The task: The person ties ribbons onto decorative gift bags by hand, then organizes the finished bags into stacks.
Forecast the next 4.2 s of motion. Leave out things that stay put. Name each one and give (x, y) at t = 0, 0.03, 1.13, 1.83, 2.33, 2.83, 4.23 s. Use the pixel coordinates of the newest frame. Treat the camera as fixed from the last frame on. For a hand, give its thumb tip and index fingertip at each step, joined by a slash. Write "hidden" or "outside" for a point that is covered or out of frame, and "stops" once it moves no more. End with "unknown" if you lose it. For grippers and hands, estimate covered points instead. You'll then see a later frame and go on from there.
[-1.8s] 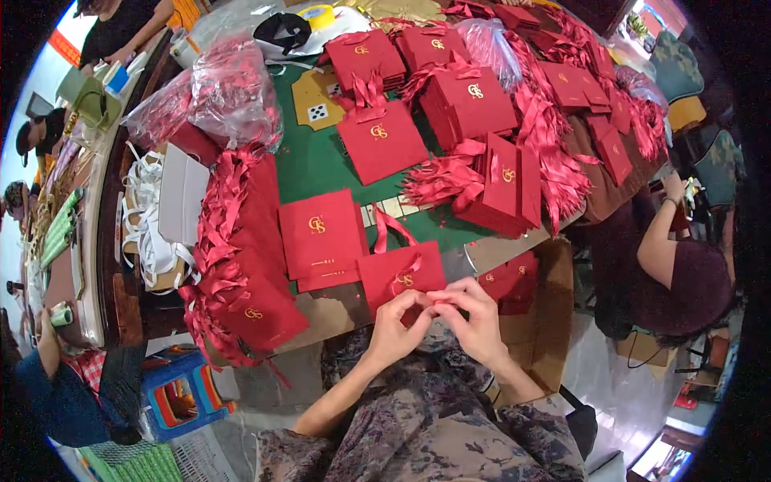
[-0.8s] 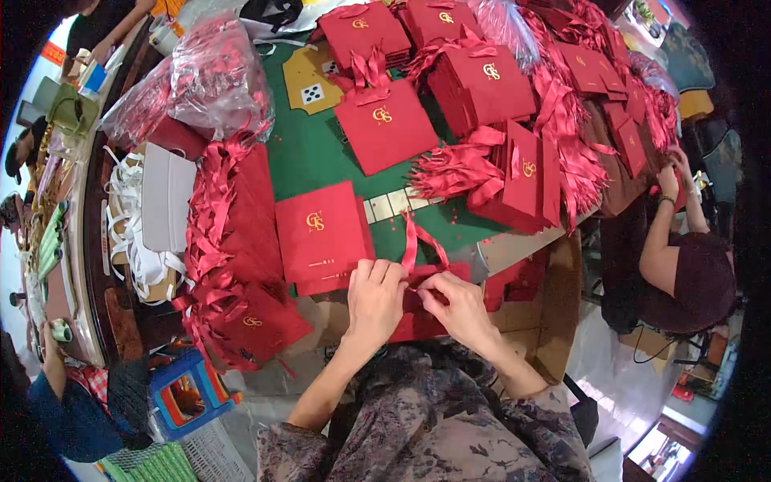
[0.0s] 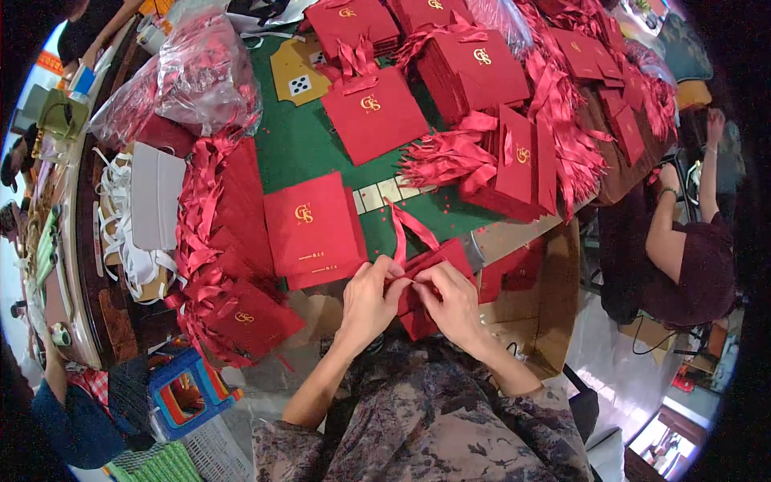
red satin ribbon: (410, 280) (409, 280) (436, 303) (441, 297) (438, 299) (431, 294) (427, 303)
left hand: (403, 281)/(396, 274) (401, 281)/(395, 274) (405, 288)/(404, 282) (398, 281)/(396, 277) (400, 283)/(400, 278) (400, 281)/(399, 276) (411, 290)/(419, 283)
right hand: (419, 288)/(423, 279) (420, 288)/(424, 280) (427, 300)/(430, 293) (429, 294)/(430, 285) (424, 295)/(428, 287) (418, 291)/(423, 283) (426, 276)/(428, 268)

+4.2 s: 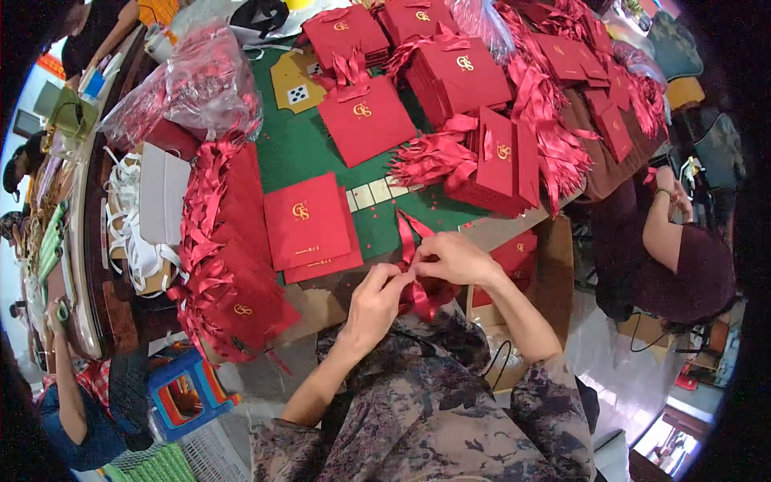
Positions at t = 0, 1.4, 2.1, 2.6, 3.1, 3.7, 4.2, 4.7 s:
red gift bag with gold logo: (424, 292) (424, 290) (421, 290) (416, 281) (422, 301) (411, 336) (354, 137) (360, 123)
red satin ribbon: (418, 296) (421, 295) (418, 294) (418, 279) (420, 288) (411, 266) (345, 70) (349, 79)
left hand: (402, 283)/(409, 276) (409, 255)/(402, 244) (415, 258)/(411, 247) (410, 259)/(389, 232) (401, 303)/(387, 276) (397, 333)/(389, 296) (323, 141)/(309, 116) (345, 124)/(324, 121)
right hand: (417, 270)/(419, 263) (426, 246)/(430, 240) (424, 247)/(423, 242) (431, 239)/(431, 238) (430, 231)/(430, 231) (421, 228)/(422, 224) (461, 253)/(455, 247) (512, 241)/(516, 236)

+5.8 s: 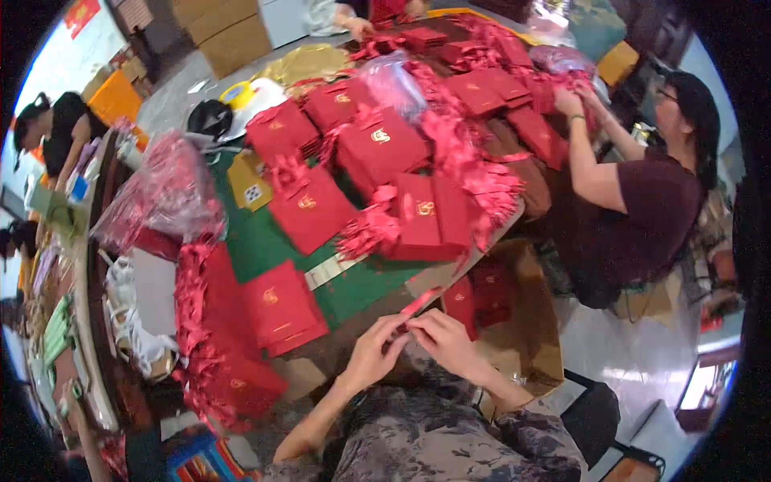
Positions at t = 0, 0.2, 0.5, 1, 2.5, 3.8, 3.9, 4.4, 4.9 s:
red gift bag with gold logo: (277, 302) (277, 302) (277, 302) (289, 302) (374, 349) (383, 345) (384, 346) (381, 357) (369, 339)
red satin ribbon: (418, 304) (439, 290) (428, 295) (453, 283) (452, 294) (394, 326) (393, 327) (386, 313) (385, 320)
left hand: (404, 336)/(408, 317) (400, 338)/(399, 329) (381, 340)/(378, 330) (285, 285)/(271, 268) (367, 328)/(368, 316) (379, 333)/(384, 328) (380, 335)/(386, 329) (381, 331)/(377, 328) (371, 306)/(365, 306)
right hand: (420, 330)/(417, 321) (406, 333)/(404, 324) (393, 335)/(390, 329) (396, 329)/(392, 321) (388, 323)/(391, 318) (395, 319)/(396, 312) (395, 322)/(394, 316) (384, 297)/(387, 295) (395, 345)/(401, 332)

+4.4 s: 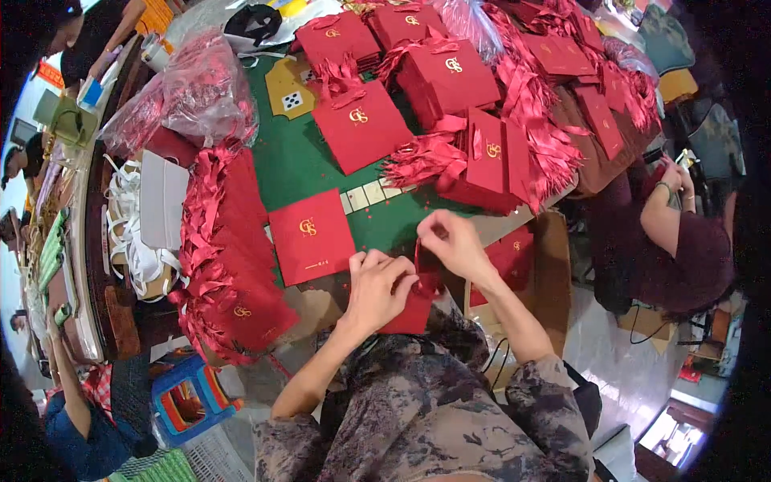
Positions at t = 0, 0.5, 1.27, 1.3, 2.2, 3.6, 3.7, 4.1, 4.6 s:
red gift bag with gold logo: (407, 304) (396, 281) (392, 267) (392, 267) (389, 264) (417, 279) (418, 279) (416, 267) (417, 269)
red satin ribbon: (419, 255) (417, 263) (423, 276) (423, 277) (408, 257) (429, 239) (428, 240) (419, 243) (421, 242)
left hand: (412, 274)/(408, 270) (405, 245)/(398, 243) (407, 270)/(406, 259) (408, 270)/(408, 257) (416, 286)/(417, 280) (384, 263)/(384, 257) stops
right hand: (421, 238)/(424, 236) (422, 293)/(432, 279) (457, 286)/(461, 279) (456, 286)/(460, 279) (441, 291)/(447, 286) (409, 272)/(412, 263) stops

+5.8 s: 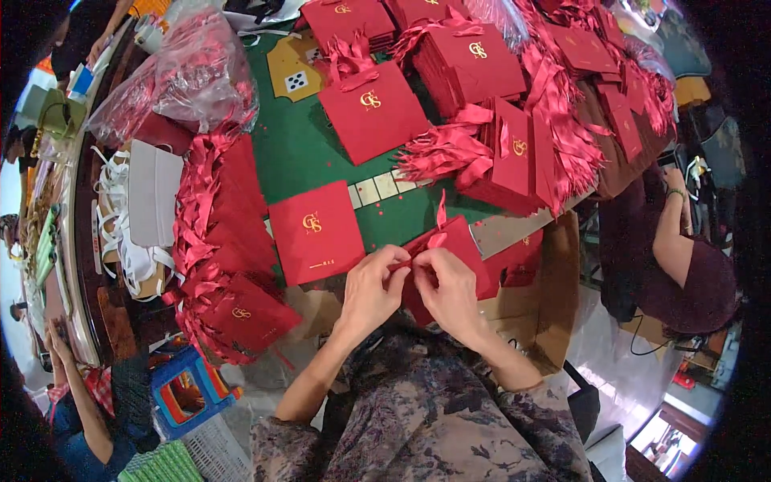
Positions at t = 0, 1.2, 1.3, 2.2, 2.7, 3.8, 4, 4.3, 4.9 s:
red gift bag with gold logo: (438, 268) (426, 297) (426, 297) (424, 289) (419, 297) (438, 298) (437, 298) (434, 296) (440, 293)
red satin ribbon: (437, 237) (429, 300) (430, 300) (421, 295) (415, 309) (443, 302) (445, 303) (444, 303) (444, 293)
left hand: (406, 268)/(404, 255) (409, 273)/(404, 265) (410, 273)/(406, 265) (407, 258)/(409, 247) (400, 264)/(403, 252) (428, 251)/(421, 241) (419, 245)/(416, 242) (425, 242)/(425, 241) (443, 252)/(443, 248)
right hand: (419, 270)/(421, 256) (425, 265)/(427, 261) (424, 265)/(427, 261) (420, 247)/(425, 245) (419, 257)/(420, 256) (441, 232)/(442, 227) (475, 238)/(479, 237) (472, 245)/(480, 243) (457, 250)/(461, 249)

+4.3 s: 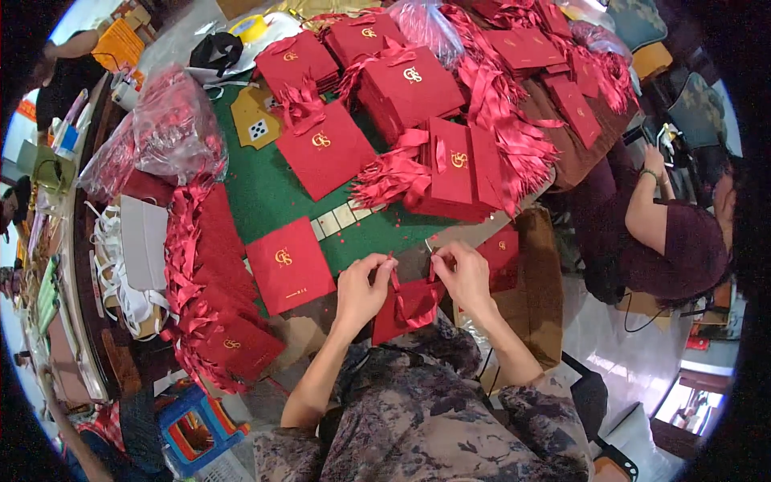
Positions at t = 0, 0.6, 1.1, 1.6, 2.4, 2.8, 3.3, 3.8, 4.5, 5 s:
red gift bag with gold logo: (405, 311) (408, 307) (412, 301) (434, 315) (413, 344) (377, 300) (389, 267) stops
red satin ribbon: (416, 316) (412, 307) (419, 293) (432, 297) (421, 270) (355, 244) (343, 226) stops
red satin ribbon: hidden hidden hidden hidden hidden hidden hidden (509, 205) (472, 251) (470, 245)
left hand: (388, 262)/(390, 261) (407, 269)/(407, 266) (407, 285)/(399, 263) (411, 312)/(412, 289) (401, 343)/(403, 320) (363, 302)/(358, 280) (397, 318)/(388, 283) (387, 319)/(385, 286) (419, 306)/(419, 298) (380, 266)/(372, 248)
right hand: (435, 258)/(443, 256) (418, 265)/(423, 264) (416, 261)/(417, 259) (434, 249)/(435, 249) (436, 241)/(439, 230) (396, 345)/(389, 311) (426, 283)/(422, 279) (510, 220)/(506, 224) (427, 305)/(429, 298) (421, 273)/(419, 265)

